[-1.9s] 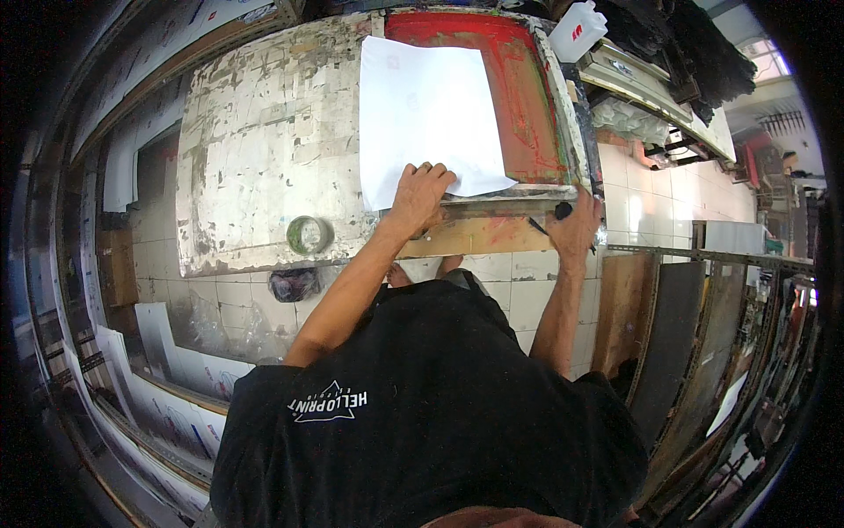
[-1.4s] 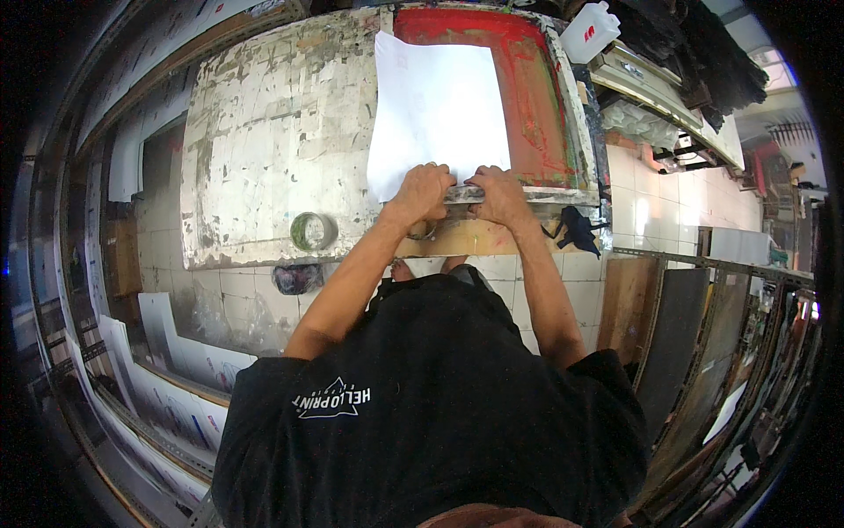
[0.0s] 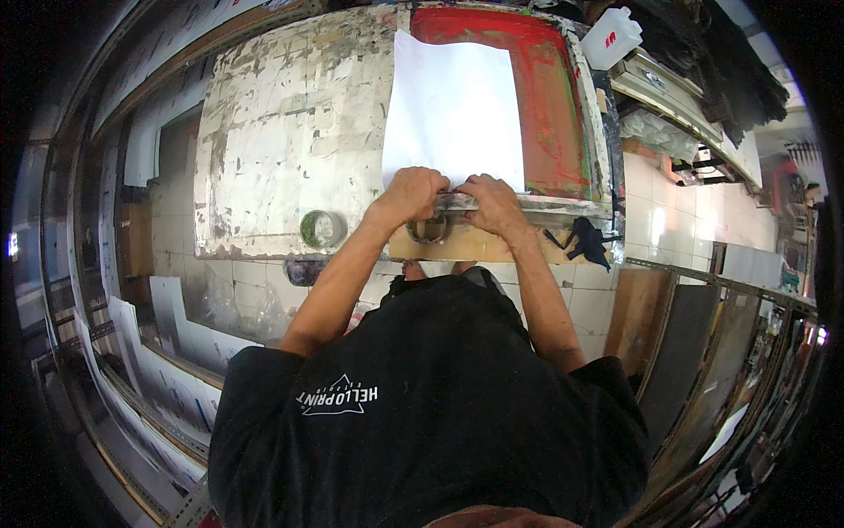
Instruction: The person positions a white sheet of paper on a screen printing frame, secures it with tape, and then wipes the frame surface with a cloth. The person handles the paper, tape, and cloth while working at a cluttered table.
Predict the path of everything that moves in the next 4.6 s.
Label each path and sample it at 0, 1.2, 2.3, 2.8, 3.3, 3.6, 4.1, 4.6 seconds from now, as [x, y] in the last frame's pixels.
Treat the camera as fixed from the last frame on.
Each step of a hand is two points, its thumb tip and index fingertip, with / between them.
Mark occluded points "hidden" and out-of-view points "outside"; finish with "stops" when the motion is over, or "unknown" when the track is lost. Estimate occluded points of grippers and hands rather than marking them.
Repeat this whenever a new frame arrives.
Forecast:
left hand: [428, 204]/[440, 190] [410, 220]/[422, 186] [457, 154]/[446, 132] [476, 103]/[460, 73] [454, 84]/[432, 60] [469, 94]/[461, 67] [453, 101]/[451, 74] [275, 247]/[267, 235]
right hand: [477, 211]/[461, 191] [465, 212]/[445, 188] [478, 227]/[475, 193] [469, 231]/[472, 197] [469, 231]/[471, 197] [470, 232]/[472, 195] [469, 220]/[475, 174] [375, 237]/[362, 221]

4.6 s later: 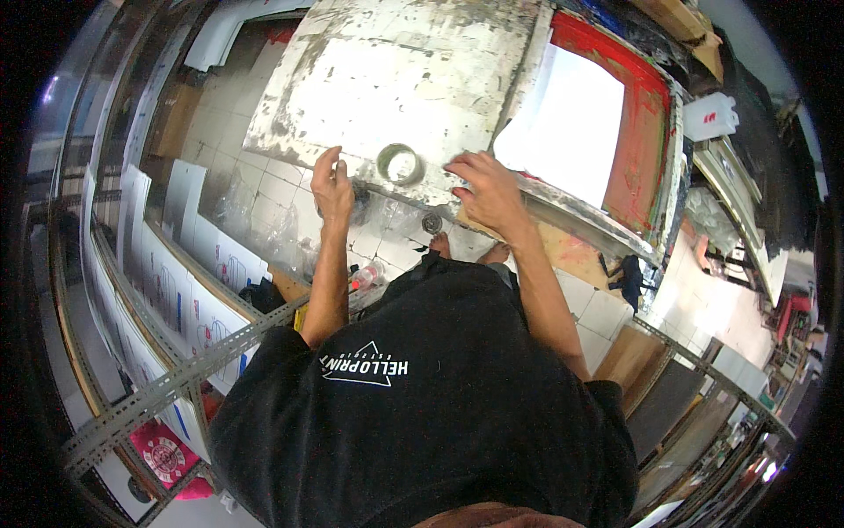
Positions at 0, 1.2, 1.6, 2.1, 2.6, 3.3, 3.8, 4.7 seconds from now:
tape roll with green core: [401, 165] [506, 175] [545, 185] [600, 215] [630, 340] [398, 150] [401, 162] [401, 162]
strip of clear tape: hidden [434, 160] [447, 160] [382, 291] [344, 469] [294, 401] [368, 311] [601, 49]
left hand: [343, 163]/[341, 148] [391, 141]/[388, 139] [380, 136]/[374, 138] [168, 297]/[183, 278] [169, 458]/[151, 438] [141, 371]/[128, 348] [245, 145]/[231, 132] [578, 7]/outside
right hand: [458, 192]/[453, 172] [520, 206]/[527, 162] [551, 201]/[563, 156] [593, 274]/[609, 278] [636, 437]/[648, 425] [388, 173]/[363, 143] [419, 137]/[408, 109] [629, 84]/[626, 79]

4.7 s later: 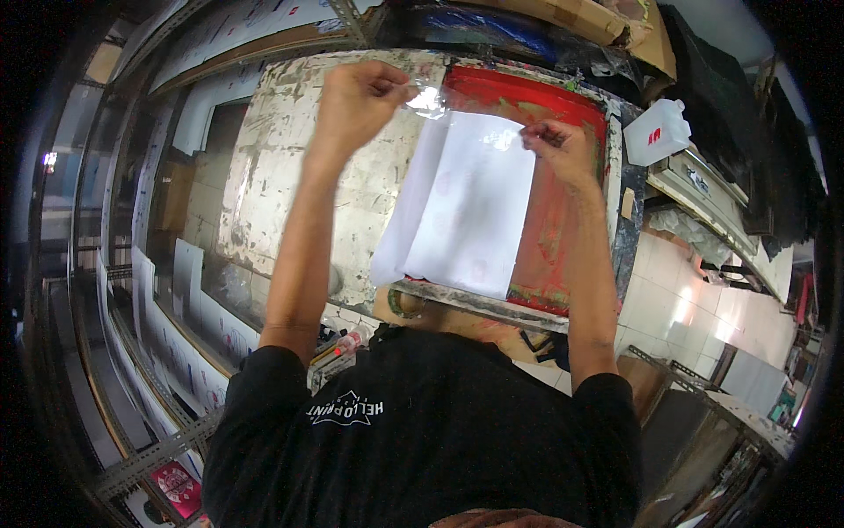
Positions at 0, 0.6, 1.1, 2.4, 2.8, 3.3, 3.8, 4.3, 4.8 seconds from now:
strip of clear tape: [468, 119] [507, 112] [507, 115] [504, 117] [507, 117] [503, 118] [511, 120] [503, 119] [503, 119]
left hand: [411, 89]/[406, 80] [470, 103]/[467, 97] [471, 112]/[468, 104] [470, 113]/[464, 109] [468, 116]/[458, 116] [467, 117]/[455, 116] [466, 117]/[458, 101] [415, 121]/[394, 90] [326, 242]/[303, 229]
right hand: [527, 139]/[522, 134] [545, 132]/[555, 127] [548, 126]/[562, 111] [442, 160]/[463, 129] [431, 154]/[452, 125] [484, 146]/[502, 125] [456, 144]/[477, 117] [440, 143]/[467, 115] [511, 141]/[543, 126]

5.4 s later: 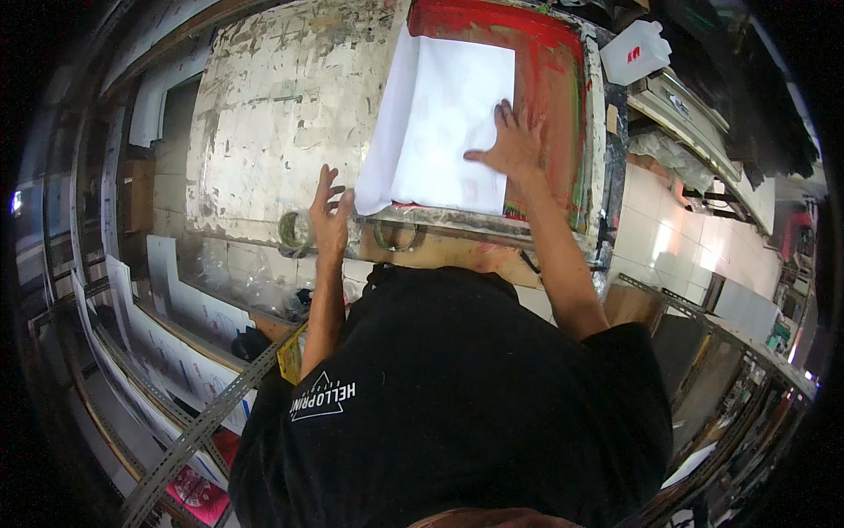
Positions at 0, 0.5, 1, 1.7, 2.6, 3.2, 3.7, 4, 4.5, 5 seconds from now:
tape roll with green core: [297, 231] [297, 231] [297, 231] [297, 231] [297, 231] [305, 215] [331, 224] [339, 224] [344, 225] [354, 213]
dark cloth rag: [561, 272] [561, 272] [561, 272] [561, 272] [575, 253] [556, 270] stops
left hand: [352, 190]/[325, 167] [378, 198]/[351, 166] [370, 221]/[343, 183] [296, 252]/[283, 226] [305, 241]/[277, 216] [311, 240]/[299, 228] [305, 239]/[306, 217] [312, 231]/[308, 208] [313, 221]/[303, 190] [324, 225]/[321, 216]
right hand: [469, 153]/[504, 105] [473, 199]/[487, 140] [473, 227]/[479, 204] [399, 249]/[387, 224] [574, 258]/[581, 257] [455, 239]/[487, 212] [355, 246]/[343, 221] [358, 249]/[351, 225] [369, 247]/[361, 222] [376, 242]/[365, 211]

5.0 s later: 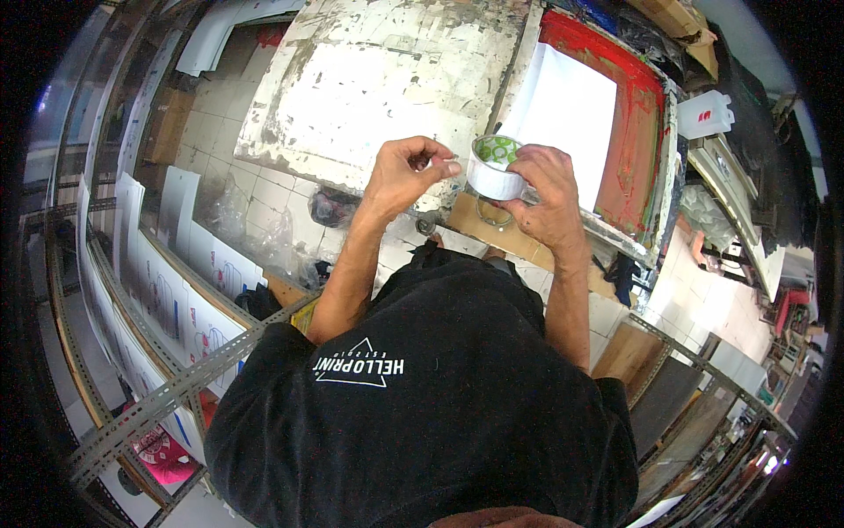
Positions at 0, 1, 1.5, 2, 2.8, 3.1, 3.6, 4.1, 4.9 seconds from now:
tape roll with green core: [498, 166] [511, 164] [549, 251] [542, 337] [398, 171] [404, 172] stops
strip of clear tape: [462, 168] [440, 161] [362, 343] [314, 451] [361, 202] [431, 163] [536, 186] [583, 209] [570, 220]
left hand: [452, 172]/[448, 163] [389, 149]/[382, 152] [236, 339]/[217, 299] [207, 468]/[172, 427] [332, 157]/[319, 159] [398, 135]/[385, 138] [527, 153]/[519, 150] [582, 188]/[578, 183] [572, 192]/[569, 183]
right hand: [505, 202]/[514, 167] [493, 178]/[505, 153] [510, 338]/[549, 341] [471, 415]/[510, 422] [397, 198]/[379, 174] [422, 190]/[421, 148] [547, 207]/[552, 192] [581, 229]/[580, 232] [566, 239]/[567, 243]

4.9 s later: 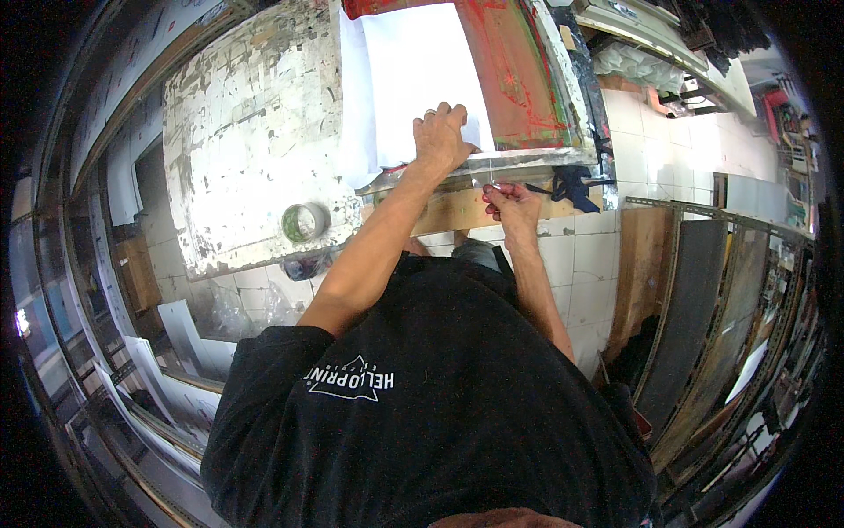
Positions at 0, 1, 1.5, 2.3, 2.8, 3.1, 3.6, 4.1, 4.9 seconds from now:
red and green ink-stained tape strip: hidden hidden hidden [546, 127] [532, 105] [509, 102] [508, 95] [513, 91] [517, 92]
left hand: [468, 137]/[460, 131] [468, 171]/[472, 154] [477, 175]/[477, 156] [483, 181]/[479, 157] [484, 170]/[481, 154] [494, 183]/[469, 140] [329, 223]/[297, 223] [301, 257]/[276, 275] [303, 257]/[277, 275]
right hand: [487, 187]/[492, 189] [487, 179]/[502, 182] [528, 188]/[540, 193] [544, 123]/[550, 122] [525, 99]/[528, 96] [503, 101]/[510, 99] [507, 98]/[516, 90] [509, 90]/[521, 91] [524, 79]/[529, 77]

